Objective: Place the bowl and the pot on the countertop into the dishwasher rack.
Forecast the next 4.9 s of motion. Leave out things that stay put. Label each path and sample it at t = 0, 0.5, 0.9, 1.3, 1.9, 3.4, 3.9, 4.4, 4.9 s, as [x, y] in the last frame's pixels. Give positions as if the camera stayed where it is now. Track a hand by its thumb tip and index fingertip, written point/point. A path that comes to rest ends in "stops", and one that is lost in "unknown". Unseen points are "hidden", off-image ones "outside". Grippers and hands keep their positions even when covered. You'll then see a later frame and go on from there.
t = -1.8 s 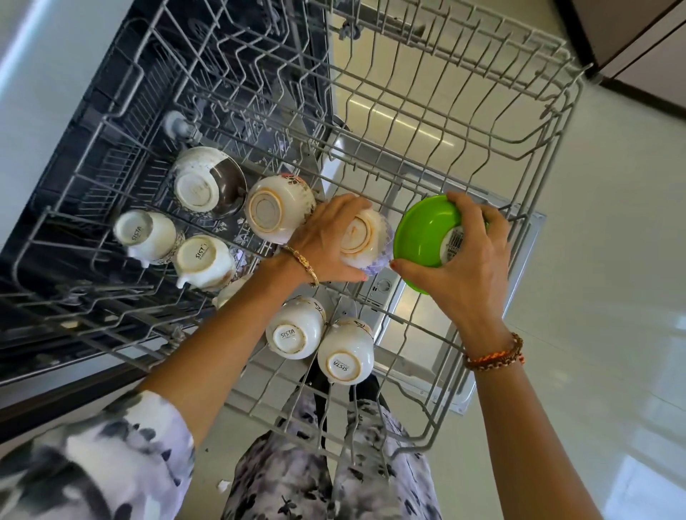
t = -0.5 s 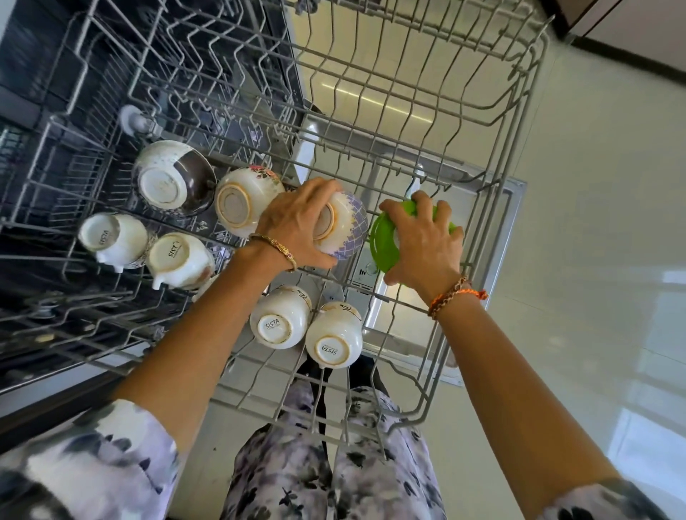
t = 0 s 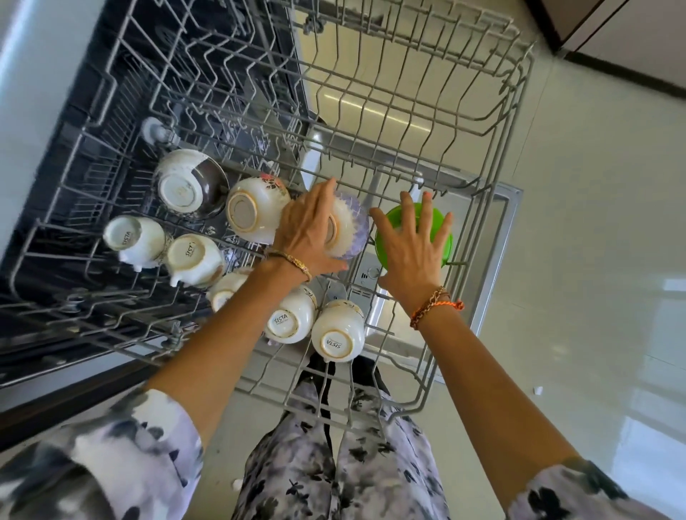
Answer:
green plastic bowl: [413, 236] [413, 238] [398, 250] stops
left hand: [347, 270]/[330, 179] [341, 256]/[319, 194] [272, 235]/[269, 217] unknown
right hand: [386, 267]/[375, 202] [383, 268]/[380, 209] [371, 188]/[388, 204] unknown

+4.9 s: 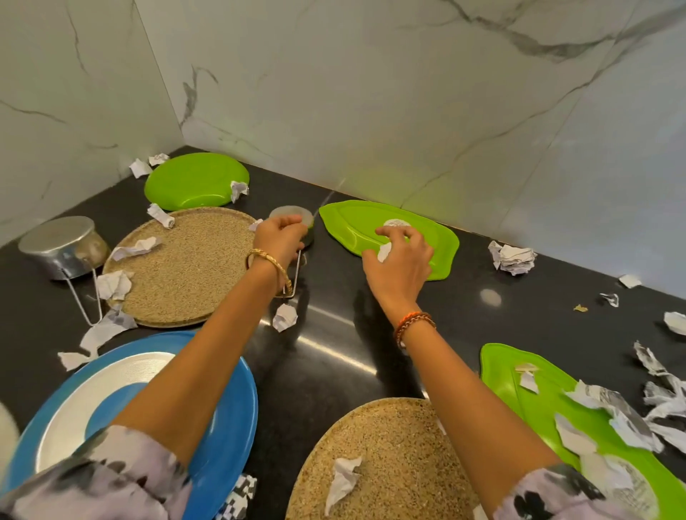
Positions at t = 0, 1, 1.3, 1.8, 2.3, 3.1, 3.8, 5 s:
blue frying pan: [134, 423] [134, 423] [142, 433] [134, 443] [178, 333] outside hidden outside
left hand: [300, 225]/[299, 218] [121, 495]/[114, 509] outside outside outside/[3, 493] outside unknown
right hand: [371, 248]/[378, 227] outside outside outside outside outside unknown

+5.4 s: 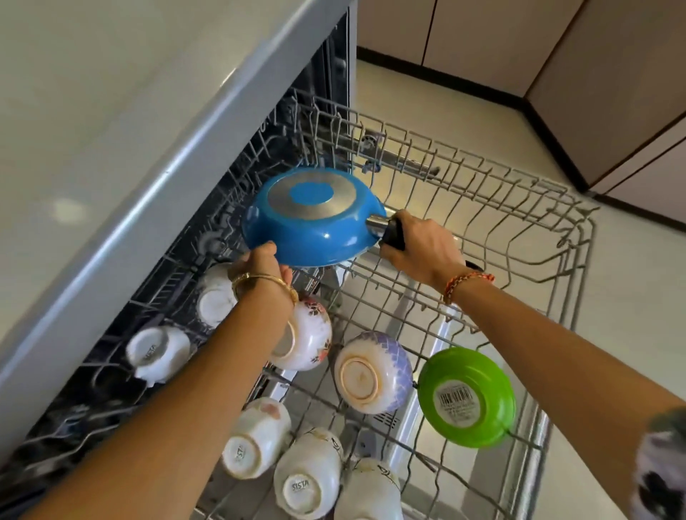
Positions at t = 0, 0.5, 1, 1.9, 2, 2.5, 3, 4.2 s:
blue frying pan: [314, 215] [334, 209] [334, 213] [336, 219] stops
left hand: [272, 248]/[273, 247] [291, 243]/[294, 236] [308, 256]/[309, 258] [471, 468]/[451, 417] [474, 493]/[438, 438] outside outside outside
right hand: [381, 239]/[391, 220] [385, 246]/[409, 229] [415, 257]/[422, 217] [566, 405]/[568, 387] [560, 475]/[568, 456] [544, 504]/outside [516, 493]/[516, 517] [561, 460]/[531, 385]

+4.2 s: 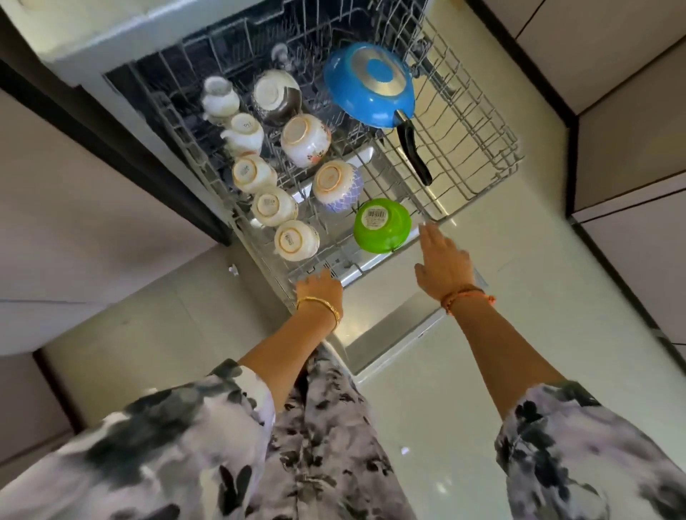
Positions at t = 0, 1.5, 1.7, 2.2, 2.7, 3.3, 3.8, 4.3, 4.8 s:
upper dishwasher rack: [338, 145] [348, 152] [340, 134] [311, 98] [287, 68] [281, 45] [265, 21] [271, 27] [282, 58]
left hand: [331, 296]/[328, 279] [386, 240]/[377, 267] [375, 222]/[366, 251] [354, 180]/[327, 204] [324, 139]/[298, 161] [313, 112]/[275, 127] [296, 84]/[257, 102] [281, 90]/[253, 85] [309, 172]/[295, 137]
right hand: [416, 259]/[425, 218] [435, 206]/[444, 204] [428, 186]/[435, 188] [390, 148]/[398, 153] [355, 122]/[369, 121] [334, 94]/[350, 89] [318, 74]/[319, 53] [326, 84]/[331, 33] [332, 168]/[321, 128]

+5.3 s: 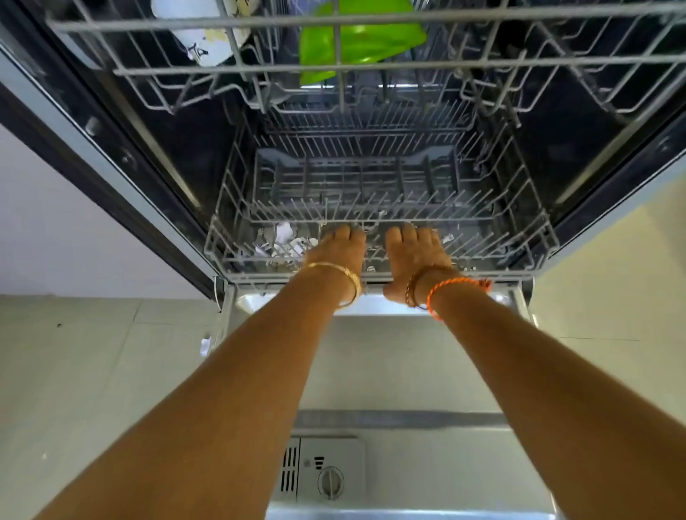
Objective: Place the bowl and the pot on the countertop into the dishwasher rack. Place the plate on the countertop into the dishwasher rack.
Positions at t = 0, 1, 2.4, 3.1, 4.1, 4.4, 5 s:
lower dishwasher rack: [370, 209] [377, 430] [427, 357] [427, 357] [427, 357] [427, 357] hidden
left hand: [349, 280]/[358, 229] outside unknown
right hand: [384, 284]/[387, 227] outside unknown

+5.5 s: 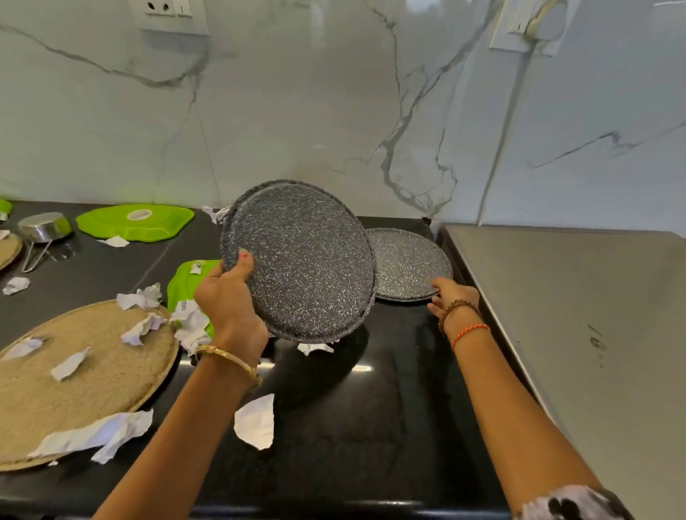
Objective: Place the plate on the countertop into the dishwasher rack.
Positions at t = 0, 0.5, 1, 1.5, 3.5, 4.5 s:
gray speckled plate: [299, 262] [306, 251] [295, 238] [312, 222] outside outside
gray speckled plate: [405, 264] [405, 265] [426, 233] [488, 200] outside outside
left hand: [250, 249]/[247, 244] [258, 237]/[257, 243] [239, 224]/[240, 229] [260, 197]/[261, 198] outside outside
right hand: [428, 281]/[434, 282] [436, 278]/[440, 286] [469, 217]/[478, 216] [558, 225]/[572, 216] outside outside

